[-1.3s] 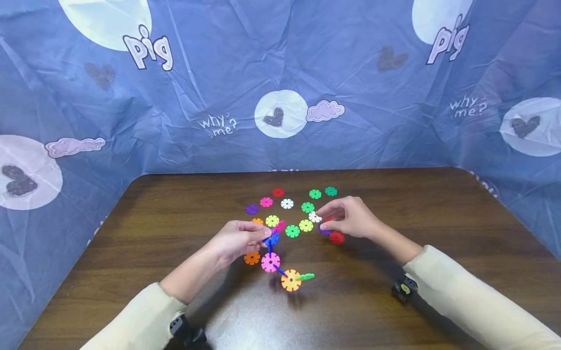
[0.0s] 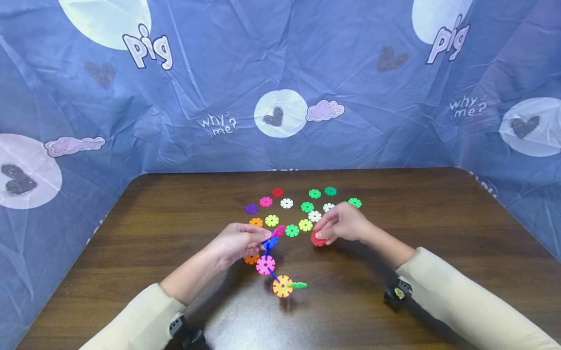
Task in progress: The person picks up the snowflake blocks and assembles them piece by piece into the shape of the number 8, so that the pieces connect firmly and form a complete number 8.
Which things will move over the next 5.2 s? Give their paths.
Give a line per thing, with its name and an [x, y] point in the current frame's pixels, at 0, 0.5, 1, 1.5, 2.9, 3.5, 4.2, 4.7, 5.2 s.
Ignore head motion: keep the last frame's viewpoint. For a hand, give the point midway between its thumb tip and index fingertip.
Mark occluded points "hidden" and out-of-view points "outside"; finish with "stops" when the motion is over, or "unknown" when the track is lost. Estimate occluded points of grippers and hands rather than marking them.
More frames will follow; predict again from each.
multicolored snowflake block chain: [266, 265] [265, 267] [265, 268] [277, 259] [302, 293] [295, 287] [294, 288] [282, 294] [282, 293]
magenta snowflake block: [279, 231] [283, 234] [285, 238] [285, 224] [285, 257] [277, 253] stops
red snowflake block: [318, 238] [299, 230] [297, 236] [294, 218] [287, 245] [276, 241] stops
purple snowflake block: [324, 229] [324, 229] [324, 229] [324, 229] [324, 229] [324, 229] [323, 230] [299, 232] [288, 234]
left hand: [269, 233] [272, 234] [275, 235] [274, 226] [282, 239] [272, 235] stops
right hand: [312, 232] [294, 223] [291, 226] [291, 210] [286, 235] [313, 211] [318, 228] [295, 230] [286, 230]

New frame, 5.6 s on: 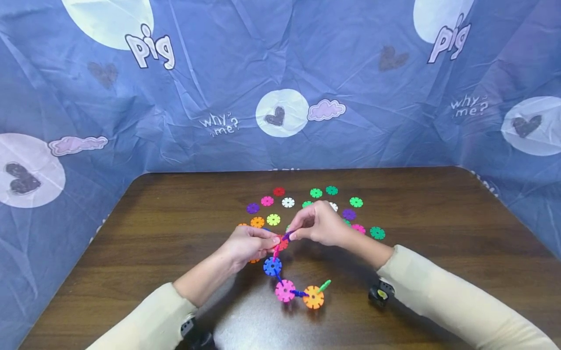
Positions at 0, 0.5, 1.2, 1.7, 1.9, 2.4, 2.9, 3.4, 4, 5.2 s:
multicolored snowflake block chain: [286, 291] [285, 289] [290, 290] [291, 288] [291, 288] [287, 289] [284, 293] [284, 292] [282, 294] [314, 289]
magenta snowflake block: [276, 253] [276, 251] [279, 253] [279, 251] [278, 252] [271, 256] [268, 259] [269, 259] [269, 258] [287, 265]
left hand: [277, 236] [277, 234] [280, 237] [279, 234] [277, 235] [270, 237] [267, 240] [268, 240] [270, 239] [277, 247]
right hand: [286, 233] [284, 231] [284, 234] [284, 232] [286, 226] [295, 218] [286, 228] stops

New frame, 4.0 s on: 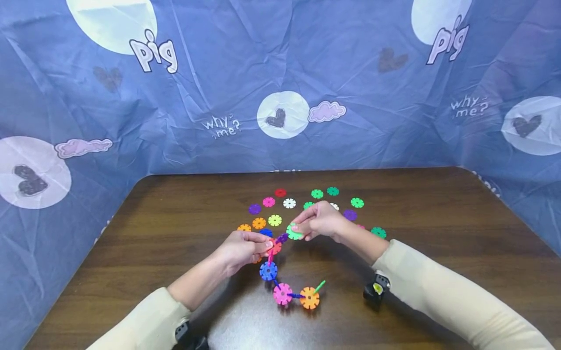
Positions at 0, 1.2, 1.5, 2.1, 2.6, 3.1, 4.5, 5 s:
multicolored snowflake block chain: [283, 294] [315, 289] [321, 300] [312, 301] [307, 303] [274, 311] stops
magenta snowflake block: [271, 258] [288, 265] [292, 278] [279, 288] [271, 292] [240, 298] [242, 291] [245, 290]
red snowflake block: [274, 247] [284, 253] [286, 266] [270, 277] [263, 282] [233, 287] [237, 280] [240, 278]
purple snowflake block: [282, 238] [287, 243] [289, 255] [272, 264] [265, 269] [237, 273] [240, 267] [243, 264]
light green snowflake block: [295, 231] [292, 232] [293, 244] [275, 252] [268, 257] [242, 260] [247, 255] [249, 254]
orange snowflake block: [256, 259] [256, 259] [256, 259] [256, 259] [256, 259] [256, 259] [256, 248] [257, 246]
left hand: [271, 240] [278, 247] [281, 260] [271, 245] [265, 250] [243, 255] [246, 250] [248, 248]
right hand: [289, 226] [288, 226] [291, 236] [273, 241] [273, 245] [258, 248] stops

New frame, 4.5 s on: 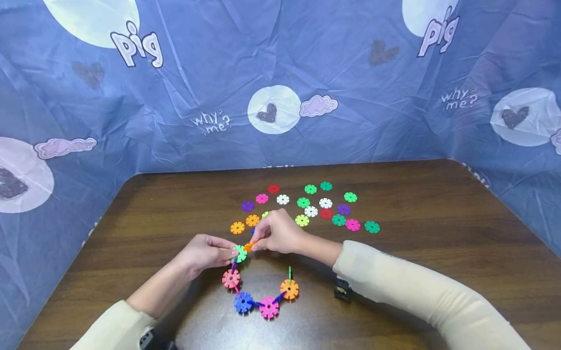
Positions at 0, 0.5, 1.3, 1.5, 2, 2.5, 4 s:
multicolored snowflake block chain: [269, 308] [271, 307] [306, 284] stops
magenta snowflake block: [237, 290] [240, 288] [273, 285] stops
red snowflake block: [231, 279] [234, 277] [261, 277] stops
purple snowflake block: [234, 265] [237, 263] [259, 266] stops
light green snowflake block: [240, 254] [242, 252] [257, 254] stops
orange snowflake block: [249, 246] [250, 244] [260, 244] [261, 244] stops
pink snowflake block: [352, 225] [352, 225] [352, 225] [352, 225] [352, 225] [352, 225] [336, 228]
left hand: [239, 248] [242, 246] [254, 249] stops
right hand: [251, 243] [252, 242] [261, 240] [261, 240] [264, 238] [282, 232] [329, 223]

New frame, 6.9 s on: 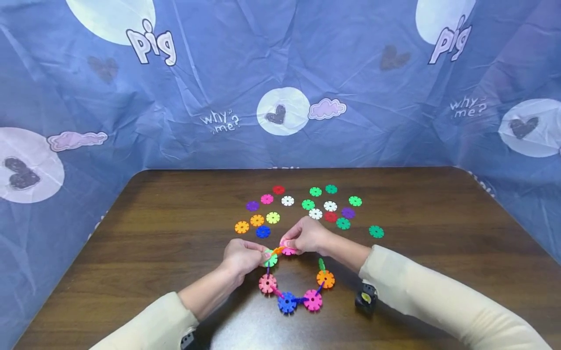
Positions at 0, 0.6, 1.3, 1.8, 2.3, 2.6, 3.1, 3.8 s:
multicolored snowflake block chain: [313, 300] [328, 295] [336, 286] stops
magenta snowflake block: [277, 293] [293, 293] [304, 295] stops
red snowflake block: [267, 284] [282, 285] [291, 291] stops
purple snowflake block: [268, 270] [279, 273] [285, 280] stops
light green snowflake block: [270, 259] [276, 261] [279, 267] stops
dark green snowflake block: [376, 231] [376, 231] [376, 231] [376, 231] [376, 231] [375, 231] [347, 230] [296, 242]
left hand: [269, 252] [271, 254] [284, 240] stops
right hand: [281, 242] [284, 232] [290, 233] [315, 208] [368, 229] [367, 229] [342, 226] [296, 238]

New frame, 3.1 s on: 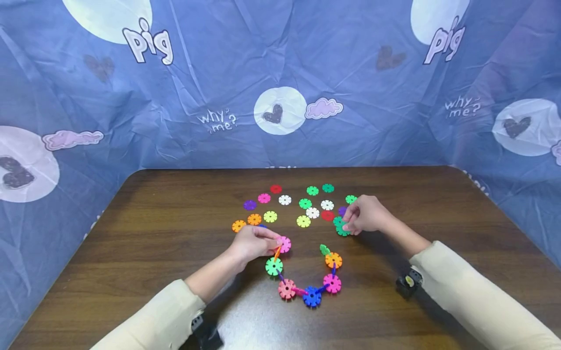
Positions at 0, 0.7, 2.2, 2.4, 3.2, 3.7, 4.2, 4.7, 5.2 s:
dark green snowflake block: [344, 228] [294, 240] stops
dark green snowflake block: [338, 221] [338, 221] [338, 221] [338, 221] [339, 223] [340, 223] [334, 225] [317, 230] [309, 230]
right hand: [339, 225] [294, 237] [305, 219] [324, 209] [335, 221] [335, 221] [328, 222] [310, 222] [302, 224]

